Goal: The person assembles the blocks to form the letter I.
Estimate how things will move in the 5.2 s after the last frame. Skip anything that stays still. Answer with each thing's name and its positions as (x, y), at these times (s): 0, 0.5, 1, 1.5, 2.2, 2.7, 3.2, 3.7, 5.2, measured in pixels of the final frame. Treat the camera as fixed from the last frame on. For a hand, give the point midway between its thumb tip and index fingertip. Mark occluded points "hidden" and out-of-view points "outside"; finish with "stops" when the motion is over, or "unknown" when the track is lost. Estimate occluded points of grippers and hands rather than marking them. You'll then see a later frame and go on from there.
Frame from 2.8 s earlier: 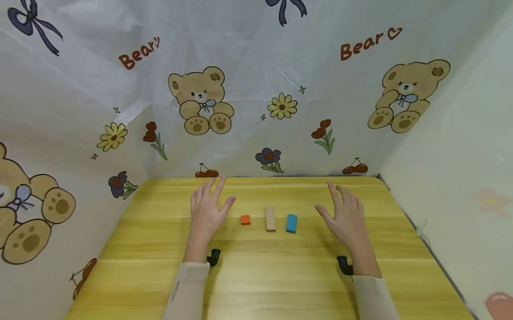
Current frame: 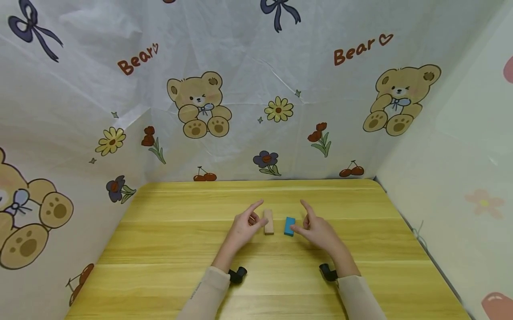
blue rectangular block: (289, 226) (289, 226) (289, 226) (289, 226) (290, 226) (291, 224) (290, 221) (287, 219) (276, 230)
left hand: (269, 210) (270, 216) (272, 219) stops
right hand: (299, 214) (297, 217) (296, 221) (294, 225) (294, 226) (295, 225) (295, 222) (292, 220) (280, 231)

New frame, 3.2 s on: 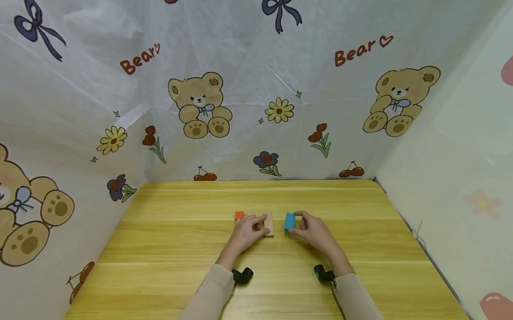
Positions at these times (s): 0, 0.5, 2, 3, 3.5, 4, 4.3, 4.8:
blue rectangular block: (290, 221) (287, 219) (276, 230) (272, 238) (271, 240) (270, 243) stops
right hand: (295, 223) (292, 221) (280, 232) (275, 240) (275, 242) (273, 245) stops

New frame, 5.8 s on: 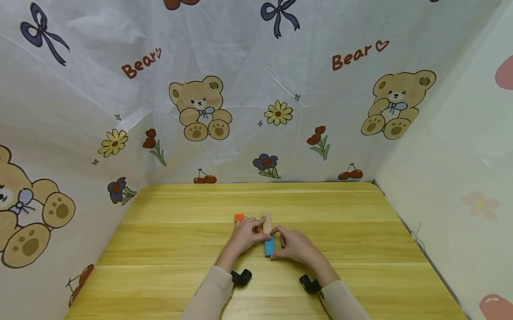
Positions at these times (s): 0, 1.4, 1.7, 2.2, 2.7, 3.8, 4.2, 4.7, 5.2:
left hand: (272, 228) (273, 232) (273, 233) (273, 234) (268, 224) (241, 215) stops
right hand: (273, 248) (273, 236) (272, 237) stops

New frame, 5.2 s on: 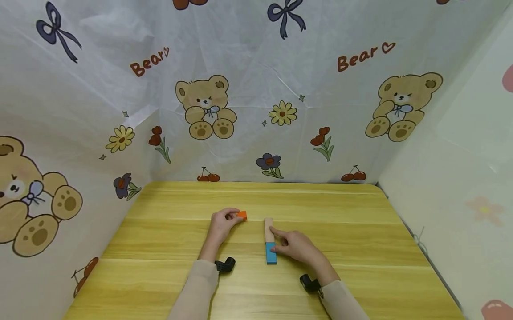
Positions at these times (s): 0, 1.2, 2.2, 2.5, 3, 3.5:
small orange block: (242, 215) (260, 209) (267, 210) stops
left hand: (245, 215) (262, 210) (269, 211) stops

